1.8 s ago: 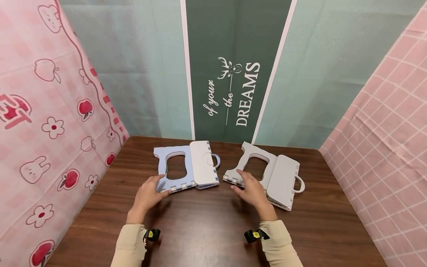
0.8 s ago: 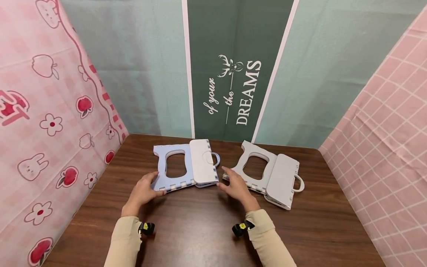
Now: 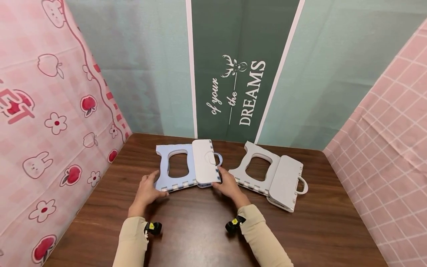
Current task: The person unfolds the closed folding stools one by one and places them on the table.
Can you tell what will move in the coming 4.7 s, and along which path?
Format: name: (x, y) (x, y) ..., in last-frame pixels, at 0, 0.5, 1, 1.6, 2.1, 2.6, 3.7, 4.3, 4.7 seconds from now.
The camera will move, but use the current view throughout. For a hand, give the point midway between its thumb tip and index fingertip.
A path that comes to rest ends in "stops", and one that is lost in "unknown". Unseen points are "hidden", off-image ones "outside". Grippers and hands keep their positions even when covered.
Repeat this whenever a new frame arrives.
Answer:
right hand: (219, 176) (217, 178) (217, 178) (218, 177) (218, 178) (218, 178) (217, 172) (216, 170) (214, 169)

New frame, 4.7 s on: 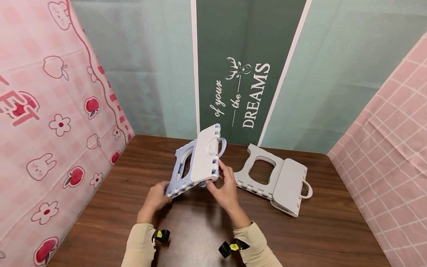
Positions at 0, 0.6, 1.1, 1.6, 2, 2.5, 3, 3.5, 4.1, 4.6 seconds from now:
blue and white folding stool: (194, 162) (195, 161) (194, 160) (194, 159) (194, 158) (194, 157) (194, 157) (192, 156) (189, 155) (186, 154)
left hand: (171, 193) (174, 194) (174, 194) (175, 195) (178, 195) (181, 196) stops
right hand: (218, 173) (214, 171) (211, 170) (208, 168) (207, 166) (205, 163) (203, 162) (199, 160) (192, 158) (186, 158)

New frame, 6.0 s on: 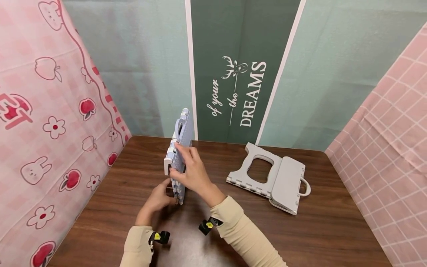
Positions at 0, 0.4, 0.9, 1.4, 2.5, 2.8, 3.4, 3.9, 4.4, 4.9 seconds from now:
left hand: (179, 193) (179, 191) (180, 191) (180, 190) (179, 190) (180, 191) (179, 191) (174, 189) (170, 189) (168, 188)
right hand: (176, 158) (175, 158) (177, 160) (184, 171) (183, 183) (184, 183) (184, 185) (183, 184) (185, 183) (187, 183)

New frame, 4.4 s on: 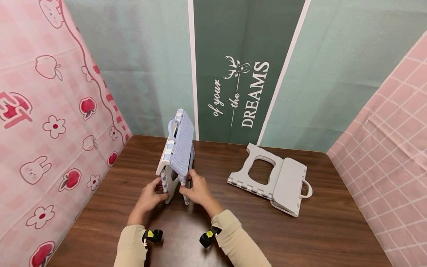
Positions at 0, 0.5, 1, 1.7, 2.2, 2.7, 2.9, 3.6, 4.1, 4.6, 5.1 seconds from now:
left hand: (170, 190) (168, 189) (166, 189) (162, 188) (160, 186) (158, 185) (158, 185) (156, 184) (155, 184) (155, 183) (156, 180)
right hand: (186, 184) (188, 184) (190, 184) (191, 182) (191, 182) (191, 181) (192, 181) (192, 181) (192, 180) (192, 182) (195, 178)

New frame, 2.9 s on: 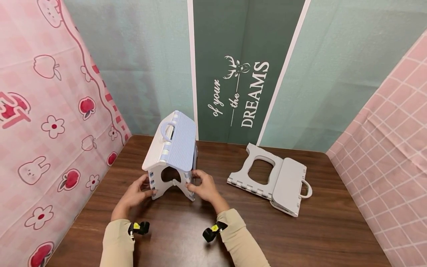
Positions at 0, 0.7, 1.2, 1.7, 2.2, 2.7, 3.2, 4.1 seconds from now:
left hand: (157, 186) (156, 185) (155, 184) (155, 183) (156, 180) (149, 176) (143, 170) (152, 160)
right hand: (191, 181) (192, 181) (192, 180) (191, 182) (194, 178) (196, 172) (195, 167) (186, 159)

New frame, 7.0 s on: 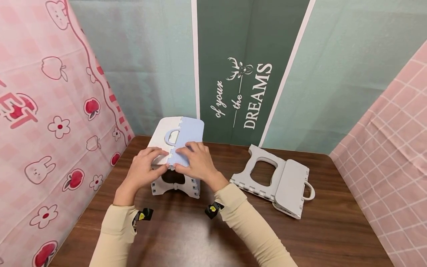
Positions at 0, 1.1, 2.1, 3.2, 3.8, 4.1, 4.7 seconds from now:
left hand: (169, 161) (177, 168) (210, 173) (233, 177) (237, 179) (238, 180) (241, 180)
right hand: (179, 159) (189, 163) (225, 170) (251, 179) (265, 185) (270, 188) (283, 193)

